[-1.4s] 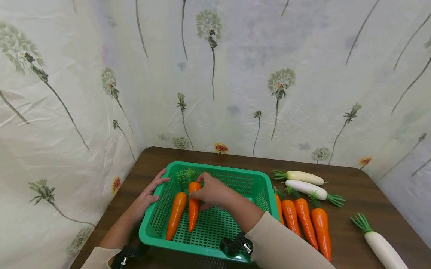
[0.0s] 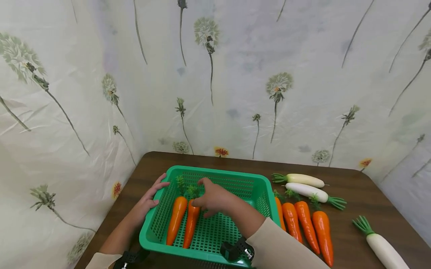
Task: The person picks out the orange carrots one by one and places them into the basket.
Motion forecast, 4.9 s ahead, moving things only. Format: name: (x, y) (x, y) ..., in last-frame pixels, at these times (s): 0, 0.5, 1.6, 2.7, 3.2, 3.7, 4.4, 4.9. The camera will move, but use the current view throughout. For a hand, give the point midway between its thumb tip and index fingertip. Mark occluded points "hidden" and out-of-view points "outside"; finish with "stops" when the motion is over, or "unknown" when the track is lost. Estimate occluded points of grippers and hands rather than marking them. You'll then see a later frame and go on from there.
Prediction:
right hand: (204, 191) (206, 188) (237, 193) (283, 190) (295, 199) (307, 204) (319, 210) (322, 212)

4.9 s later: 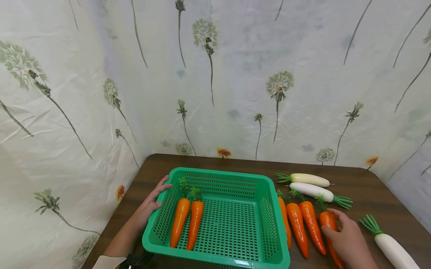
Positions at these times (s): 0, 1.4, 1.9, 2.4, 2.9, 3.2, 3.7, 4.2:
orange carrot: (331, 237) (331, 237) (328, 235) (323, 231) (314, 227) (308, 225) (297, 219) (287, 211)
right hand: (327, 212) (329, 214) (328, 211) (326, 207) (319, 203) (312, 201) (302, 196) (290, 188)

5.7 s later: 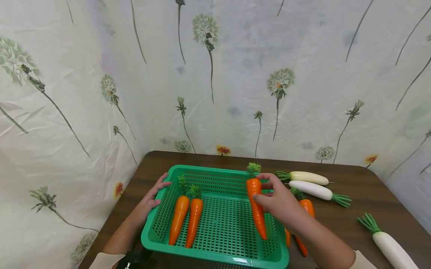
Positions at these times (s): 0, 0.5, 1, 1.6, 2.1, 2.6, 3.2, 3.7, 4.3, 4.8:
orange carrot: (257, 206) (247, 206) (236, 202) (225, 200) (216, 200) (214, 204) (214, 212) (209, 220) stops
right hand: (261, 184) (251, 183) (240, 181) (231, 180) (223, 182) (221, 186) (220, 194) (221, 196) (223, 194) (233, 194)

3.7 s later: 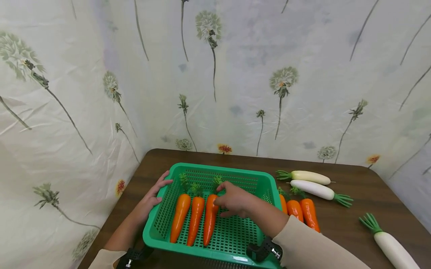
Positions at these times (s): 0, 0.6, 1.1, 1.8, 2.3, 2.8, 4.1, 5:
right hand: (223, 195) (225, 193) (235, 193) (251, 200) (274, 194) (288, 192) (310, 200) (317, 207)

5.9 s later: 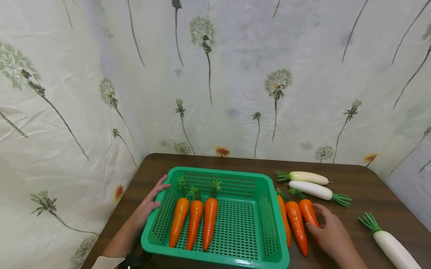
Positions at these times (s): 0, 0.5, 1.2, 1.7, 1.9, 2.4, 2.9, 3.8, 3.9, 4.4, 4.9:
orange carrot: (311, 221) (312, 221) (312, 220) (311, 217) (309, 215) (301, 208) (290, 199) (272, 193) (270, 192) (260, 191) (249, 190)
right hand: (314, 209) (314, 208) (315, 205) (315, 203) (313, 201) (307, 195) (297, 185) (279, 176) (277, 175) (267, 175) (255, 174)

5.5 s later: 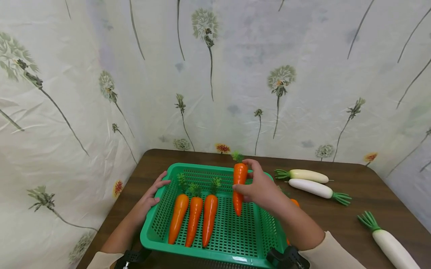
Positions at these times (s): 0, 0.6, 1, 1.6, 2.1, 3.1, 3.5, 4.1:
orange carrot: (239, 187) (231, 187) (230, 190) (228, 201) (228, 207) (227, 213) (227, 213) (220, 218)
right hand: (245, 172) (238, 171) (235, 174) (232, 185) (231, 191) (229, 198) stops

